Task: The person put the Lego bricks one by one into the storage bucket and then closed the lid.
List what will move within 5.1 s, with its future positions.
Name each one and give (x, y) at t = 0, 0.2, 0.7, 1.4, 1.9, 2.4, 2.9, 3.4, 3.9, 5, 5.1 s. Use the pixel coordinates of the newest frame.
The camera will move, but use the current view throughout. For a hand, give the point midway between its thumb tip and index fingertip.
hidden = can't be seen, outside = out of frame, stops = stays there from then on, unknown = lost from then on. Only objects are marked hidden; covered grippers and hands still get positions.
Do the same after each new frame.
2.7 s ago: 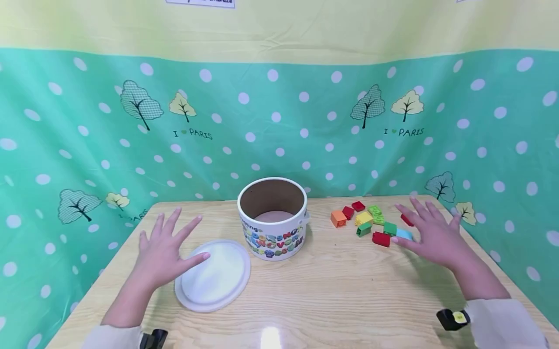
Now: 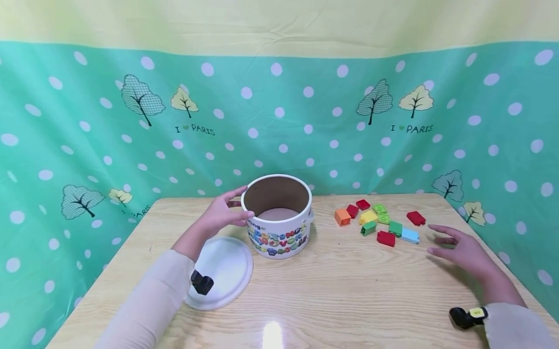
light blue Lego brick: (411, 236) (411, 236) (410, 235) (407, 231) (382, 217) (359, 194) (336, 182) (320, 181) (308, 181) (287, 190) (286, 192)
right hand: (428, 239) (423, 236) (410, 238) (409, 234) (384, 218) (362, 197) (338, 184) (321, 183) (308, 182) (287, 191) (285, 191)

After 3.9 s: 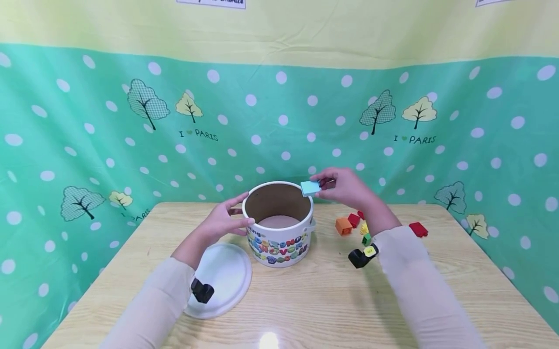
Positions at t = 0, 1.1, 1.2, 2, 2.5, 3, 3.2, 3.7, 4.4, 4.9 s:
light blue Lego brick: (310, 188) (289, 197) (288, 199) (285, 222) stops
right hand: (311, 189) (289, 198) (287, 198) (302, 191) (327, 195) (336, 209) (337, 214) (341, 214) (341, 222) (333, 229)

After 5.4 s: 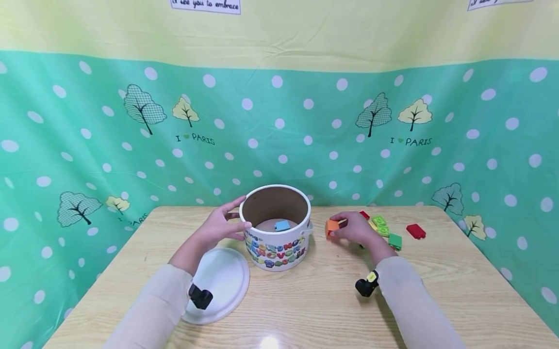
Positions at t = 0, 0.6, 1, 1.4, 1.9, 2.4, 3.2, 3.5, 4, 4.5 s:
orange Lego brick: (332, 229) (332, 211) (331, 198) (322, 189) (306, 182) (294, 181) (286, 189) (280, 190) (273, 227) (273, 227)
right hand: (329, 228) (330, 210) (328, 197) (319, 188) (304, 181) (292, 181) (284, 189) (279, 189) (285, 188) (298, 191)

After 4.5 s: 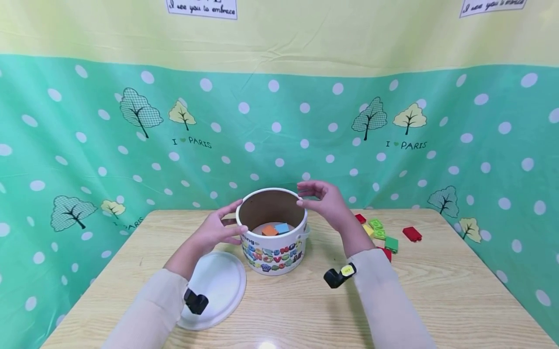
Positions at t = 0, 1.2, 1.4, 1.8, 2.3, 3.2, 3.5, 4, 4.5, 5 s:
red Lego brick: (388, 254) (388, 254) (388, 254) (388, 254) (388, 254) (383, 253) (377, 254) (376, 254) (376, 253) (371, 242)
right hand: (295, 194) (340, 213) (347, 215) (365, 221) (387, 229) (386, 257) (384, 257) (375, 256) (377, 255) (373, 245)

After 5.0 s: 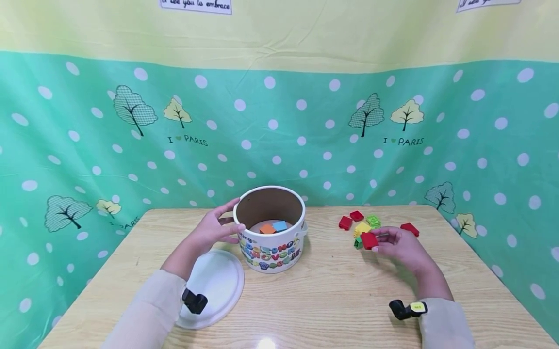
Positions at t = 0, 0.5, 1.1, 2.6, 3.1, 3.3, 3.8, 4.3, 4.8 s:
red Lego brick: (369, 239) (356, 237) (346, 231) (322, 226) (312, 217) (308, 214) (296, 202) (286, 195) (282, 193)
right hand: (370, 242) (357, 239) (348, 234) (324, 227) (312, 218) (309, 215) (295, 203) (285, 196) (281, 193)

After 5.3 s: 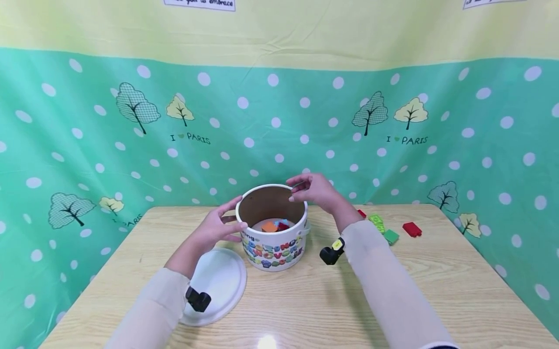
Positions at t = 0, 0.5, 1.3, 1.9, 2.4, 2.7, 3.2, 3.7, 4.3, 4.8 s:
right hand: (286, 191) (294, 196) (316, 202) (338, 208) (354, 215) (365, 217) (381, 218) (390, 224) (387, 233) (386, 237)

